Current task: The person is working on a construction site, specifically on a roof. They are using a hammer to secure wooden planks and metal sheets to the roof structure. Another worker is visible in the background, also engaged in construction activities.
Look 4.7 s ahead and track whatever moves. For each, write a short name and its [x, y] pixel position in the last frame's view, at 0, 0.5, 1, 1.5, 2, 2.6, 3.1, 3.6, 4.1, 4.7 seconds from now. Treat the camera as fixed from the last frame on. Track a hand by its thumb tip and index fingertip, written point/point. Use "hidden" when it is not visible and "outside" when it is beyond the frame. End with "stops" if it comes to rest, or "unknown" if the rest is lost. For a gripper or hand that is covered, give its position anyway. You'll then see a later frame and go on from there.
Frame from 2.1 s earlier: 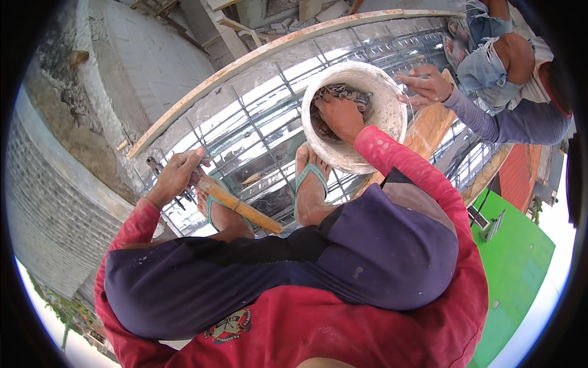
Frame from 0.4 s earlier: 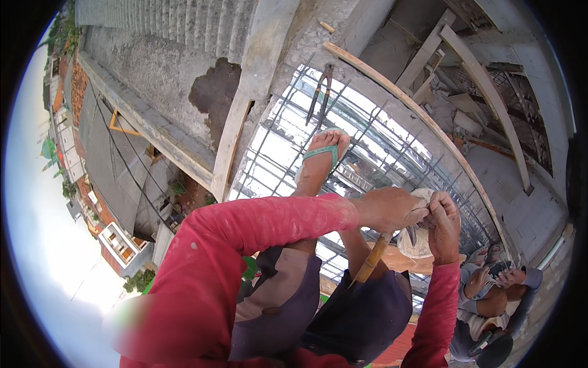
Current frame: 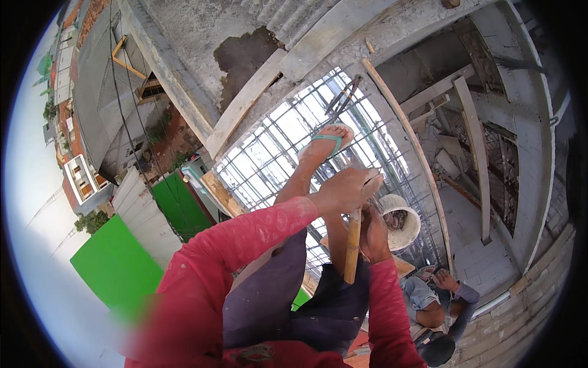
claw hammer with wooden handle: [355, 232] [351, 251] [361, 297] [345, 290] [309, 284] [338, 256] [348, 270] [171, 186] [170, 100] [206, 72]
left hand: [380, 180]/[370, 186] [339, 176]/[339, 185] [268, 216]/[276, 222] [246, 179]/[257, 189] [181, 164]/[191, 170] [134, 128]/[140, 134] [210, 35]/[209, 40] [215, 10]/[214, 17] [231, 15]/[231, 21] [279, 97]/[282, 103]
right hand: [377, 200]/[357, 199] [341, 244]/[337, 250] [360, 285]/[356, 292] [349, 277]/[343, 284] [317, 262]/[310, 273] [353, 242]/[344, 247] [364, 266]/[357, 261] [182, 182]/[174, 181] [175, 96]/[170, 95] [213, 73]/[210, 69]

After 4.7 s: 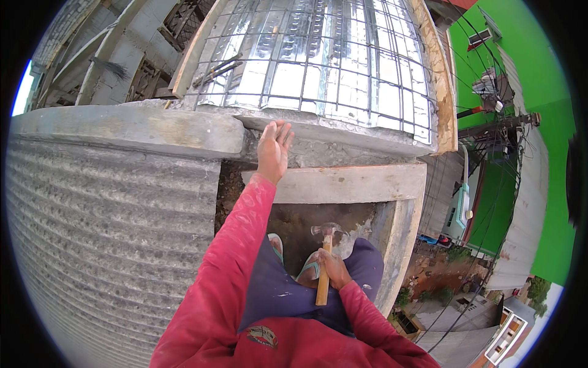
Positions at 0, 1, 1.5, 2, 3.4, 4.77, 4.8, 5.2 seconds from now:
claw hammer with wooden handle: [325, 260] [337, 216] [337, 202] [338, 201] [332, 192] stops
small bunch of nails: hidden [261, 125] hidden hidden [284, 147] [260, 191] stops
left hand: [270, 125]/[279, 121] [263, 122]/[266, 121] [228, 126]/[225, 117] [229, 126]/[225, 116] [288, 155]/[290, 149] [266, 189]/[268, 189] stops
right hand: [321, 250]/[318, 259] [334, 207]/[333, 210] [338, 191]/[336, 194] [338, 188]/[335, 191] [334, 184]/[329, 187] stops

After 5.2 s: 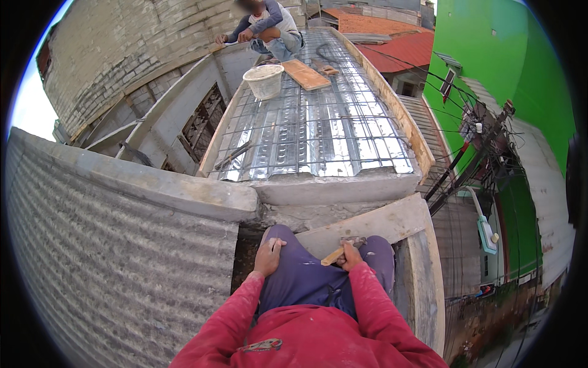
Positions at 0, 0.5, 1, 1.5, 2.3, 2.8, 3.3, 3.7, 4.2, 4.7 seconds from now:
claw hammer with wooden handle: [341, 251] [340, 251] [341, 250] [340, 251] [340, 250] [340, 247] [339, 246] [343, 250] [353, 257] [367, 273]
small bunch of nails: [274, 245] [274, 244] [274, 246] [272, 245] [271, 245] [271, 244] [272, 244] [271, 240] [273, 233] [285, 237]
left hand: [279, 241]/[282, 244] [279, 242]/[282, 245] [280, 241]/[283, 244] [279, 241]/[282, 243] [278, 241]/[281, 244] [278, 240]/[280, 244] [279, 240]/[281, 243] [276, 235]/[279, 239] [278, 229]/[283, 232] [287, 232]/[293, 234]
right hand: [342, 242]/[342, 247] [343, 242]/[343, 248] [343, 242]/[343, 248] [341, 242]/[341, 248] [338, 240]/[339, 248] [337, 239]/[337, 248] [337, 239]/[337, 248] [341, 240]/[339, 247] [357, 248]/[354, 253] [367, 271]/[367, 277]

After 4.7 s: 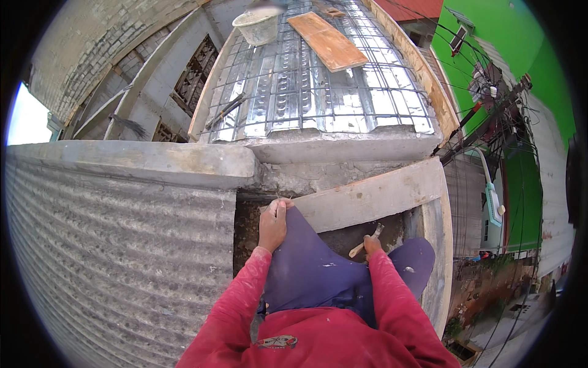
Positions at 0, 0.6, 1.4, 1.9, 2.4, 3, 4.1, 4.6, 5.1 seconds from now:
claw hammer with wooden handle: [367, 242] [338, 253] stops
grey plank with orange back: [360, 200] [345, 202] [341, 203] [371, 196] [473, 132] [268, 180] [255, 179] [304, 210] [314, 212]
small bunch of nails: [277, 207] [257, 221] [233, 254] [221, 251] [207, 228] [182, 181] [175, 175] hidden hidden
left hand: [280, 201]/[286, 202] [262, 215]/[267, 216] [242, 254]/[247, 249] [229, 242]/[238, 238] [433, 211]/[432, 190] [208, 205]/[193, 177] [178, 186]/[180, 165] [195, 197]/[200, 188] [199, 192]/[203, 188]
right hand: [364, 235]/[365, 240] [358, 207]/[357, 218] [367, 199]/[364, 208] [386, 200]/[381, 204] [412, 158]/[412, 157] [258, 227]/[254, 195] [336, 181]/[355, 168] [340, 209]/[341, 202] [347, 215]/[347, 206]

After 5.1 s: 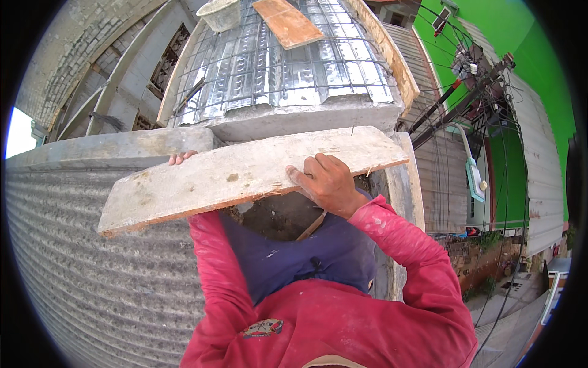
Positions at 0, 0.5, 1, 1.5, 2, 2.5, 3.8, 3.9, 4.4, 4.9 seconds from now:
grey plank with orange back: [253, 175] [169, 133] [319, 79] [362, 124] [321, 121] [310, 115] [302, 119] [304, 119] [315, 115] [314, 114]
left hand: [169, 167]/[172, 163] [135, 70]/[152, 55] [229, 27]/[255, 24] [293, 116]/[290, 110] [266, 102]/[265, 99] [252, 101]/[252, 99] [259, 111]/[259, 106] [259, 110]/[258, 105] [254, 103]/[253, 103] [248, 100]/[247, 100]
right hand: [298, 180]/[297, 171] [275, 136]/[281, 77] [394, 67]/[370, 71] [410, 130]/[401, 126] [360, 132]/[346, 134] [346, 124]/[333, 129] [352, 120]/[335, 129] [352, 121]/[336, 129] [344, 118]/[330, 125] [338, 114]/[324, 121]

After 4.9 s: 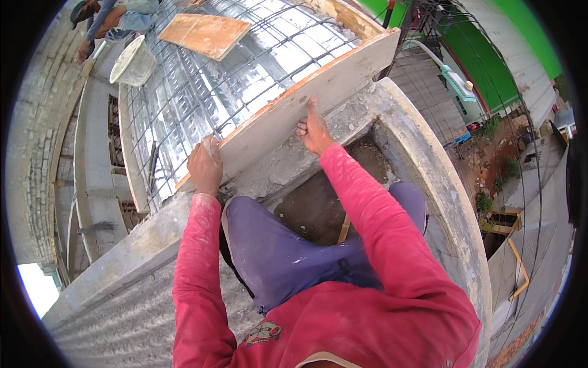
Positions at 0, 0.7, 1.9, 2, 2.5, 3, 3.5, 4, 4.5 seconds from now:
grey plank with orange back: [289, 112] [281, 117] [275, 127] [275, 128] [277, 123] [287, 112] [285, 107] [278, 112] [279, 118]
left hand: [213, 140]/[212, 139] [230, 179]/[231, 171] [175, 160]/[176, 159] [175, 160]/[177, 160] [170, 164]/[173, 165] [169, 179]/[166, 175] [159, 172]/[162, 177] [162, 177]/[163, 178] [141, 167]/[150, 167]
right hand: [314, 97]/[302, 112] [316, 95]/[305, 108] [317, 104]/[311, 114] [316, 104]/[311, 114] [310, 104]/[307, 115] [297, 108]/[305, 118] [295, 105]/[300, 117] [292, 104]/[301, 116] [301, 103]/[303, 114]

